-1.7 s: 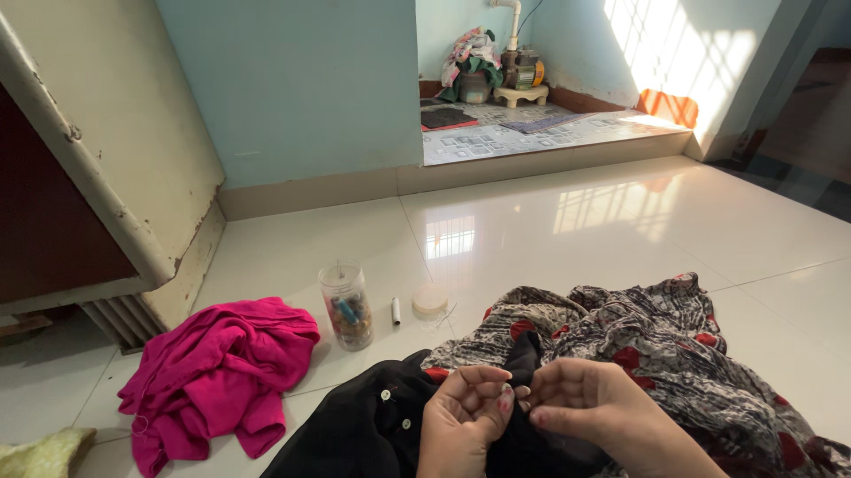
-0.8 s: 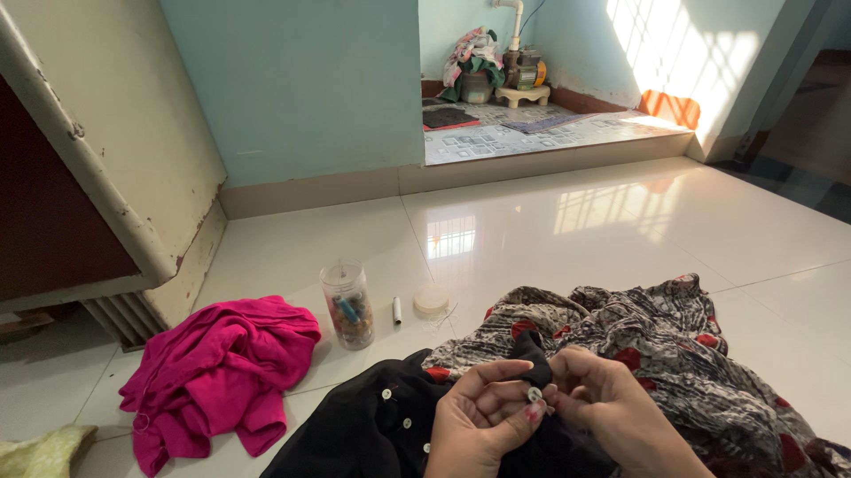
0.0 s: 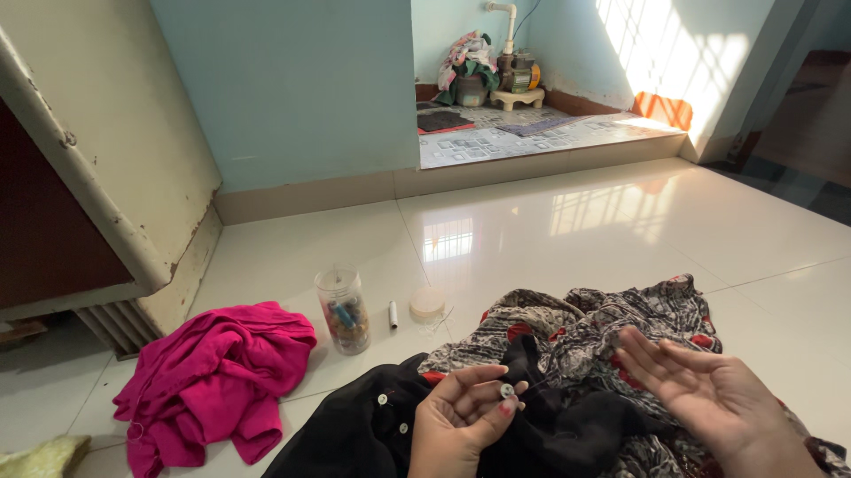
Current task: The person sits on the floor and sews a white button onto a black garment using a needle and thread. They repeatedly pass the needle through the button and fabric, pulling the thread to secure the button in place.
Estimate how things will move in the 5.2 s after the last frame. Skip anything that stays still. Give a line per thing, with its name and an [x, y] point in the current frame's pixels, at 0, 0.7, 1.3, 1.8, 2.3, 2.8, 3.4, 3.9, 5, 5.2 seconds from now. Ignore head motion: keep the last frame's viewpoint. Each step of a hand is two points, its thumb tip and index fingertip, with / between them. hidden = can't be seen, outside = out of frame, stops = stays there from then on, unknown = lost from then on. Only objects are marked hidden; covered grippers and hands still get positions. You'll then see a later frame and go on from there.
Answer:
black garment: [399, 418] [399, 418] [399, 418] [399, 417] [397, 416] [390, 416] [392, 416] [386, 416] [373, 413] [373, 414]
white button: [507, 390] [498, 390] [501, 389] [498, 386] [495, 384] [481, 383] [487, 386] [477, 388] [455, 382] [456, 382]
sewing needle with thread: [622, 345] [559, 391] [526, 400] [569, 427] [572, 424] [572, 420] [545, 411] [567, 401] [616, 383] [621, 385]
left hand: [512, 400]/[501, 373] [502, 402]/[493, 377] [503, 400]/[495, 372] [501, 397]/[492, 371] [498, 396]/[489, 369] [484, 395]/[477, 366] [490, 401]/[485, 369] [478, 400]/[474, 371] [459, 395]/[456, 370] [460, 395]/[457, 370]
right hand: [674, 346]/[655, 345] [564, 387]/[566, 380] [527, 408]/[525, 383] [544, 397]/[539, 397] [548, 392]/[543, 394] [564, 371]/[561, 372] [545, 429]/[537, 402] [572, 386]/[570, 395] [616, 381]/[620, 377] [625, 382]/[629, 380]

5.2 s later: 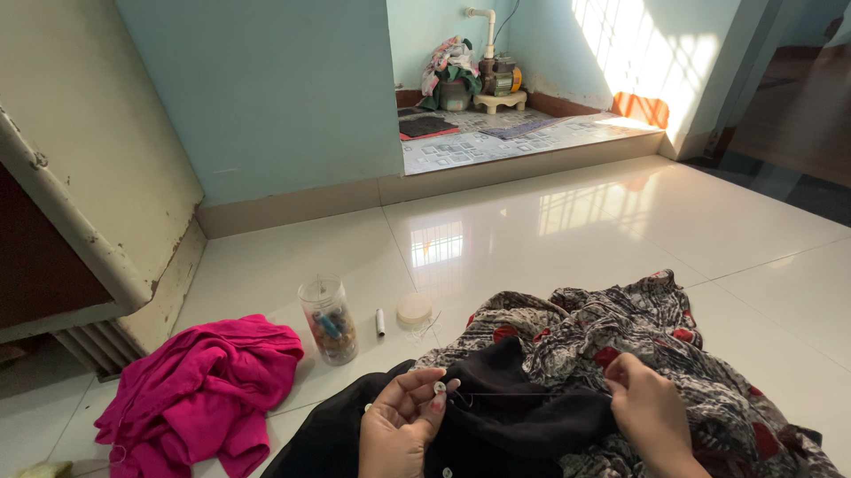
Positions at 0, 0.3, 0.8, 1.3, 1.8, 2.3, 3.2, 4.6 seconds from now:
black garment: [356, 425] [360, 425] [371, 426] [372, 426] [372, 427] [376, 426] stops
white button: [440, 388] [443, 388] [458, 391] [462, 391] [464, 392] [470, 394] [473, 393] [483, 386]
sewing needle with thread: [605, 382] [551, 383] [493, 408] [562, 397] [555, 371] [529, 443] [584, 402] [539, 401]
left hand: [444, 400]/[441, 376] [447, 400]/[444, 376] [462, 403]/[457, 378] [463, 403]/[460, 377] [466, 403]/[463, 378] [472, 406]/[468, 378] [475, 405]/[471, 378] [487, 404]/[479, 376]
right hand: [609, 380]/[612, 377] [552, 381]/[556, 377] [500, 417]/[494, 407] [559, 377]/[561, 379] [543, 385]/[543, 377] [499, 414]/[487, 399] [568, 370]/[566, 369] [548, 381]/[539, 384]

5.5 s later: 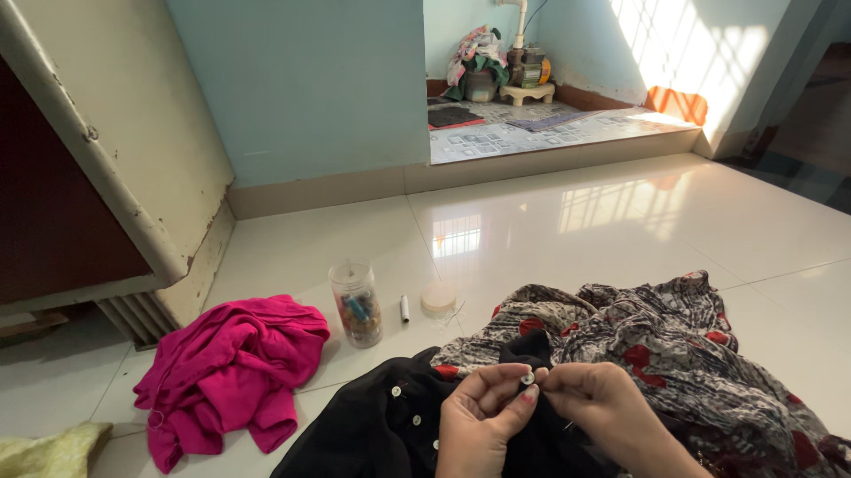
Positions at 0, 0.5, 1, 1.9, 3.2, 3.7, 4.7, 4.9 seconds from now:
black garment: [415, 410] [413, 411] [414, 410] [408, 411] [396, 412] [390, 413] [408, 412] [403, 412]
white button: [528, 378] [526, 385] [526, 381] [506, 378] [485, 375] [454, 379] hidden hidden
sewing needle with thread: [568, 425] [570, 366] [589, 365] [603, 348] [586, 384] [597, 356] [583, 393] [604, 384]
left hand: [531, 393]/[523, 374] [530, 398]/[521, 374] [528, 395]/[517, 365] [514, 394]/[504, 366] [485, 382]/[478, 368] [455, 377]/[457, 365] [485, 376]/[489, 404] [474, 373]/[483, 403]
right hand: [548, 396]/[534, 389] [589, 365]/[588, 373] [597, 370]/[600, 374] [621, 339]/[619, 356] [612, 382]/[609, 380] [605, 354]/[597, 363] [591, 394]/[589, 395] [608, 378]/[614, 390]

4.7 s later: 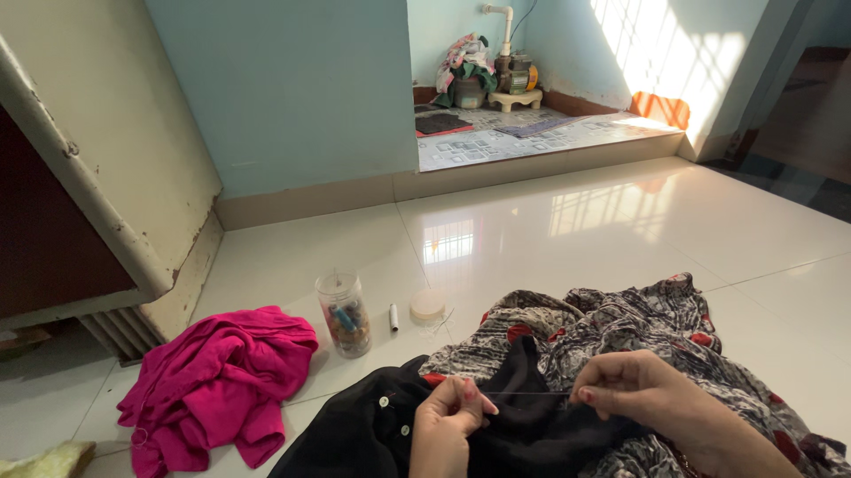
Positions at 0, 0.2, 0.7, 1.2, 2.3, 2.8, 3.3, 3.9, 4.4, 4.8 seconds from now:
black garment: [399, 420] [394, 420] [387, 421] [403, 420] [399, 419] [400, 420] [402, 420] [371, 431] [388, 424] [389, 423]
sewing needle with thread: [572, 396] [594, 387] [610, 359] [530, 404] [638, 336] [608, 332] [645, 317] [659, 321] [526, 400] [543, 382]
left hand: [476, 381]/[480, 410] [465, 379]/[474, 408] [463, 383]/[461, 395] [525, 401]/[525, 421] [467, 384]/[475, 419] [471, 384]/[480, 417] [481, 358]/[486, 393] [463, 360]/[468, 356] [490, 422]/[487, 384] [494, 425]/[496, 386]
right hand: [579, 397]/[578, 398] [597, 380]/[604, 392] [605, 361]/[611, 365] [520, 405]/[516, 401] [638, 346]/[609, 327] [616, 336]/[605, 320] [644, 327]/[651, 321] [673, 327]/[651, 313] [536, 403]/[531, 401] [557, 377]/[551, 380]

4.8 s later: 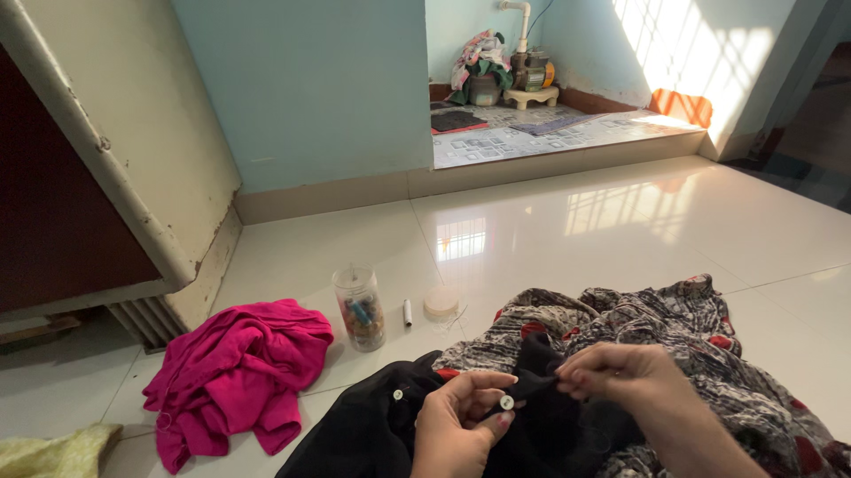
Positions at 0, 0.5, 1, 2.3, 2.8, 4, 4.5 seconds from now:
white button: [507, 402] [499, 394] [511, 391] [520, 395] [508, 387] [526, 408] hidden
sewing needle with thread: [558, 380] [602, 349] [529, 393] [532, 402] [524, 400] [537, 401] [521, 406]
left hand: [509, 420]/[511, 383] [507, 414]/[504, 379] [518, 403]/[512, 376] [526, 398]/[520, 383] [516, 393]/[511, 377] [531, 410]/[526, 402] [531, 407]/[519, 393]
right hand: [573, 376]/[567, 378] [606, 355]/[603, 355] [537, 399]/[542, 392] [539, 408]/[537, 400] [537, 403]/[523, 391] [536, 403]/[544, 379] [533, 400]/[531, 398]

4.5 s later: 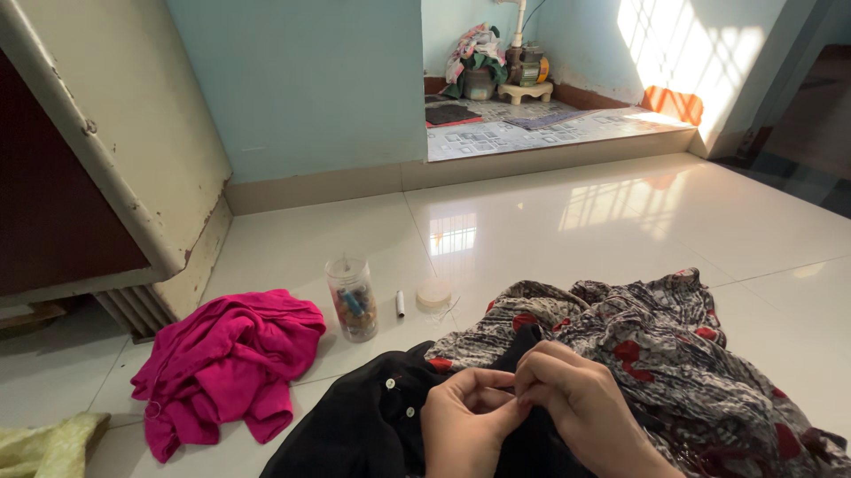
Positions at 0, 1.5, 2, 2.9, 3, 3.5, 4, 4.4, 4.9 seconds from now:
black garment: [407, 405] [365, 419] [372, 416] [368, 419] [369, 421] [370, 419] [380, 417] stops
white button: hidden [457, 400] [465, 396] [462, 396] [463, 396] [463, 397] [482, 413] [484, 409] [487, 415]
sewing needle with thread: [517, 396] [648, 347] [509, 399] [625, 355] [633, 351] [528, 393] [499, 404] [535, 375] [579, 336]
left hand: [527, 397]/[514, 384] [463, 400]/[459, 392] [473, 396]/[470, 387] [469, 398]/[469, 388] [469, 398]/[469, 387] [468, 398]/[468, 390] [486, 419]/[488, 407] [485, 416]/[488, 401] [488, 422]/[489, 407]
right hand: [529, 390]/[528, 388] [678, 363]/[663, 349] [517, 405]/[511, 395] [627, 348]/[631, 353] [635, 344]/[636, 351] [530, 401]/[532, 391] [507, 408]/[497, 395] [546, 386]/[539, 388] [599, 344]/[585, 341]

